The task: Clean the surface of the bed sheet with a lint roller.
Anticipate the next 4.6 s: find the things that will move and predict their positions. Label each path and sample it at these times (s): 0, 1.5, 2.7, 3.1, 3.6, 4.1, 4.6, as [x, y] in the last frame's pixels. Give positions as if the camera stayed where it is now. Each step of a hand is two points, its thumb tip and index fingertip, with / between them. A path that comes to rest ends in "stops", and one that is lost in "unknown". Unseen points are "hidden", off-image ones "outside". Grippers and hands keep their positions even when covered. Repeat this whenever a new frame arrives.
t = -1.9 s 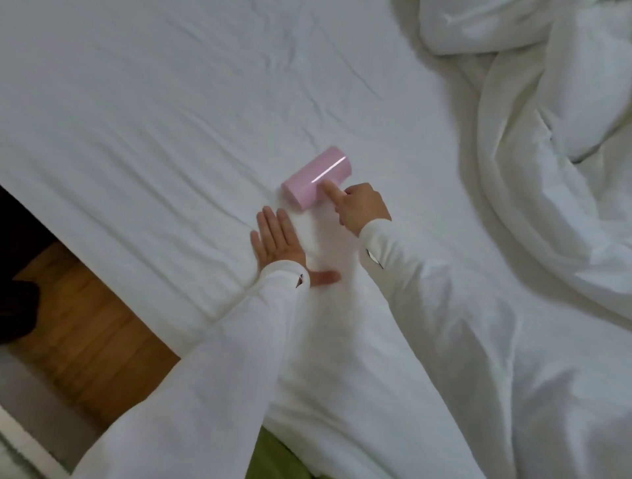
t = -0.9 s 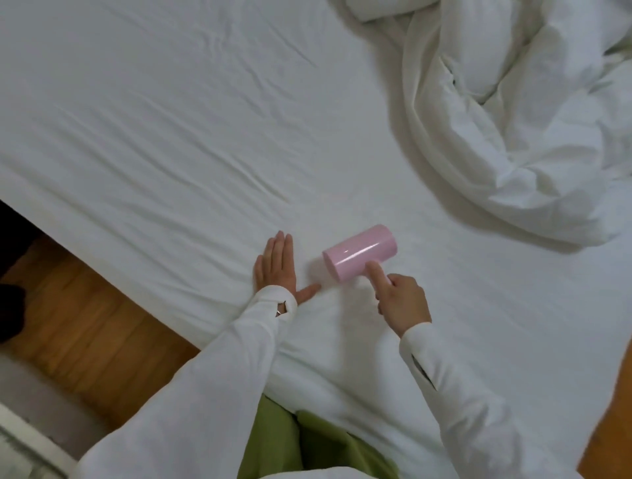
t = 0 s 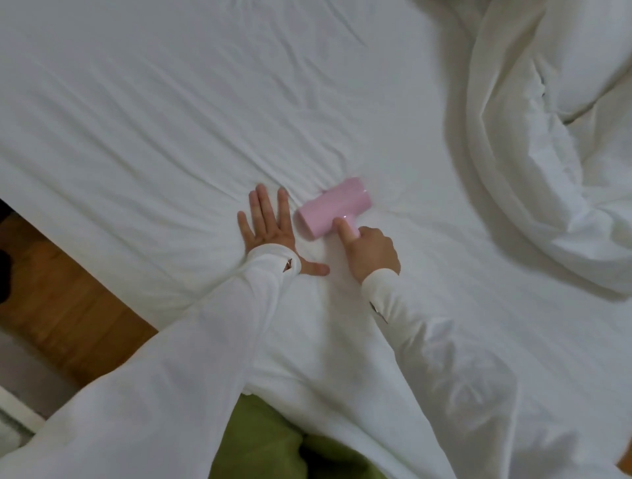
pink lint roller: [335, 208] [286, 146] [315, 269] [272, 239] [277, 295] [82, 248] [332, 356]
left hand: [335, 268]/[273, 184] [327, 270]/[270, 192] [307, 347]/[240, 275] [308, 347]/[240, 275] [259, 335]/[201, 285] [181, 335]/[111, 285] [267, 367]/[246, 286]
right hand: [338, 220]/[349, 248] [299, 156]/[313, 184] [324, 285]/[335, 298] [283, 250]/[297, 265] [287, 312]/[305, 322] [91, 260]/[125, 266] [332, 382]/[339, 389]

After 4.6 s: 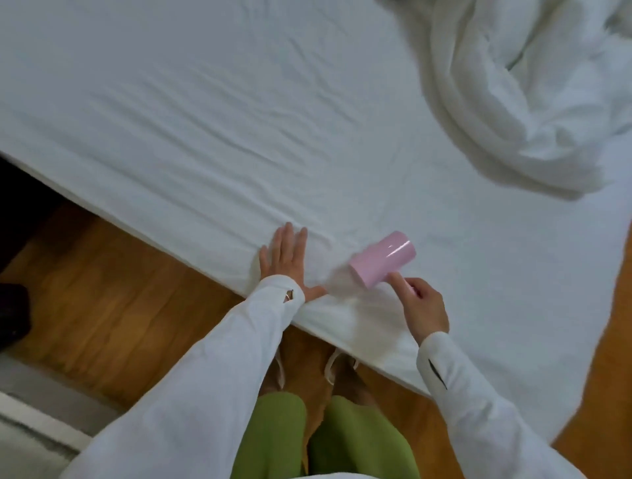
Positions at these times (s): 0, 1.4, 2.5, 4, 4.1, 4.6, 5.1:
pink lint roller: [382, 260] [452, 245] [462, 287] [501, 259] [522, 267] [460, 235] [311, 226]
left hand: [329, 288]/[300, 226] [415, 292]/[378, 226] [418, 316]/[363, 261] [466, 293]/[429, 233] [477, 292]/[442, 231] [415, 271]/[374, 219] [299, 273]/[256, 203]
right hand: [388, 274]/[392, 286] [465, 262]/[467, 267] [475, 301]/[476, 305] [525, 269]/[517, 265] [541, 278]/[539, 274] [478, 245]/[473, 242] [326, 231]/[334, 230]

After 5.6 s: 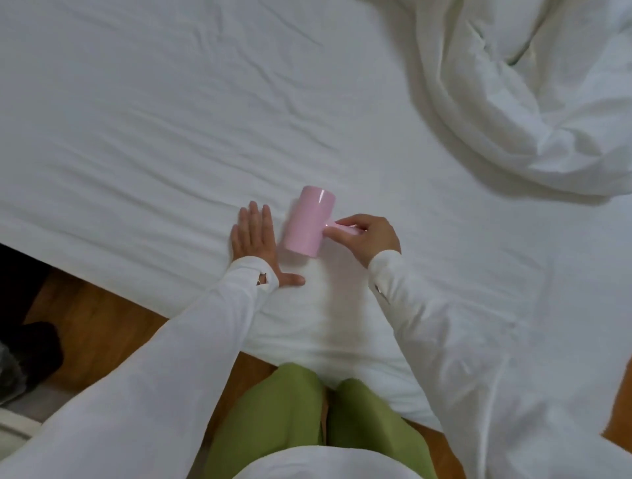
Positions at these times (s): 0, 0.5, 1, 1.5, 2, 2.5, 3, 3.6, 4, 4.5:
pink lint roller: [310, 221] [406, 207] [347, 145] [456, 199] [399, 151] [465, 183] [422, 163] [448, 183] [351, 200] [354, 206]
left hand: [307, 280]/[259, 205] [333, 242]/[298, 162] [332, 216]/[300, 141] [392, 220]/[371, 143] [374, 219]/[337, 140] [381, 219]/[344, 140] [380, 219]/[342, 140] [372, 233]/[344, 159] [333, 253]/[316, 169] [324, 255]/[317, 171]
right hand: [324, 232]/[335, 229] [416, 220]/[428, 223] [359, 153]/[368, 156] [471, 206]/[479, 209] [413, 160]/[420, 162] [478, 195]/[484, 195] [435, 171]/[441, 168] [464, 192]/[468, 190] [369, 206]/[371, 200] [370, 219]/[374, 212]

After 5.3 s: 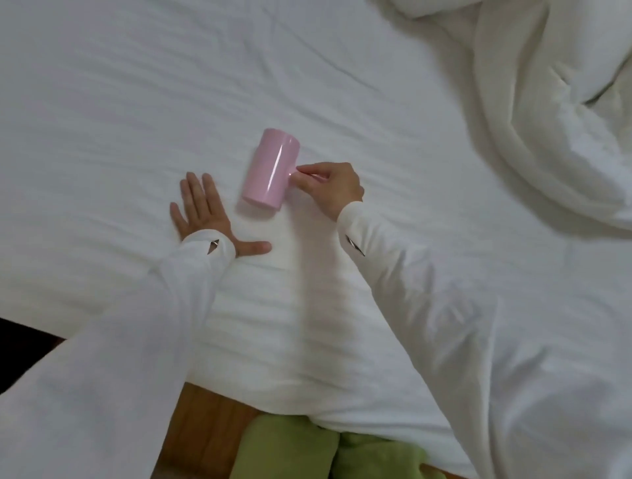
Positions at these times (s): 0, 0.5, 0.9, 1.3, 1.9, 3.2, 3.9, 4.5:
pink lint roller: [272, 169] [250, 168] [315, 186] [199, 158] [304, 191] [506, 218] [550, 234] [596, 264]
left hand: [275, 249]/[204, 175] [276, 245]/[201, 173] [274, 242]/[203, 169] [243, 229]/[156, 167] [276, 251]/[201, 179] [501, 301]/[456, 226] [518, 293]/[487, 215] [527, 301]/[505, 228]
right hand: [290, 172]/[294, 168] [268, 173]/[275, 168] [328, 191]/[337, 187] [216, 161]/[223, 155] [321, 199]/[326, 192] [525, 222]/[521, 216] [571, 240]/[566, 237] [614, 269]/[611, 266]

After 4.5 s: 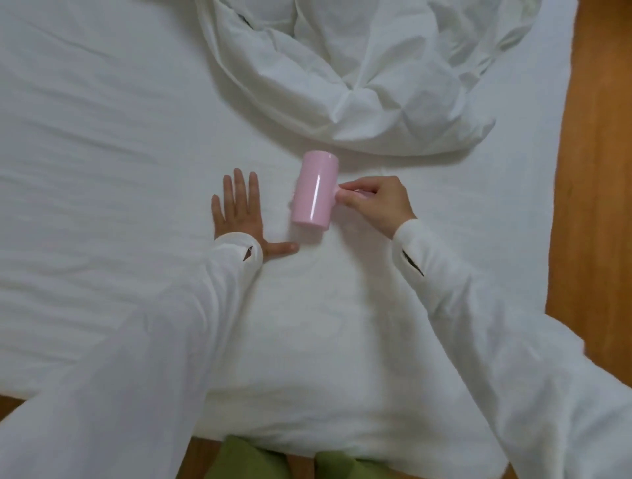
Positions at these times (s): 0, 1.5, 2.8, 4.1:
pink lint roller: [315, 190] [234, 146] [210, 160] [275, 204]
left hand: [299, 247]/[248, 172] [270, 239]/[201, 175] [202, 219]/[139, 149] [223, 218]/[210, 187]
right hand: [332, 192]/[337, 191] [250, 152]/[255, 152] [218, 176]/[227, 150] [284, 216]/[294, 192]

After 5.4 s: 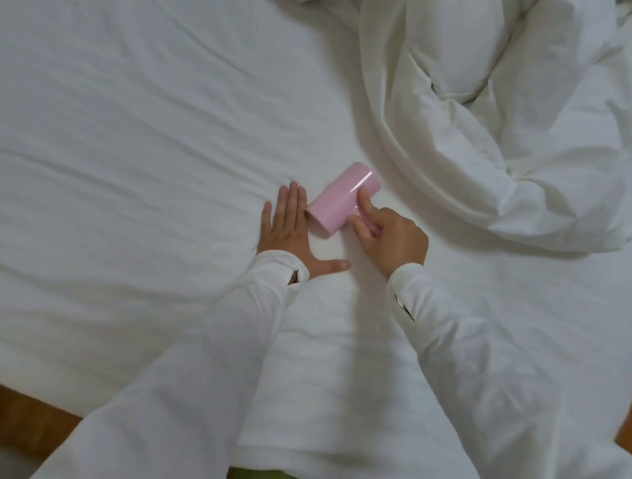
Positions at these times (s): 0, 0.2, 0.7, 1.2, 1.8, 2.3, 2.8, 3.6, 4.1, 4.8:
pink lint roller: [343, 198] [366, 227] [317, 190] [393, 297] [315, 212] [311, 221] [323, 242] [401, 390] outside outside
left hand: [349, 263]/[297, 187] [342, 265]/[292, 189] [334, 267]/[252, 203] [334, 328]/[286, 262] [286, 264]/[227, 209] [285, 250]/[225, 179] [290, 251]/[227, 180] [337, 417]/[314, 377] outside/[384, 462] outside
right hand: [356, 217]/[357, 191] [379, 247]/[379, 222] [329, 205]/[334, 179] [407, 315]/[409, 290] [331, 232]/[342, 224] [320, 240]/[320, 254] [332, 259]/[334, 275] [419, 407]/[414, 423] outside outside

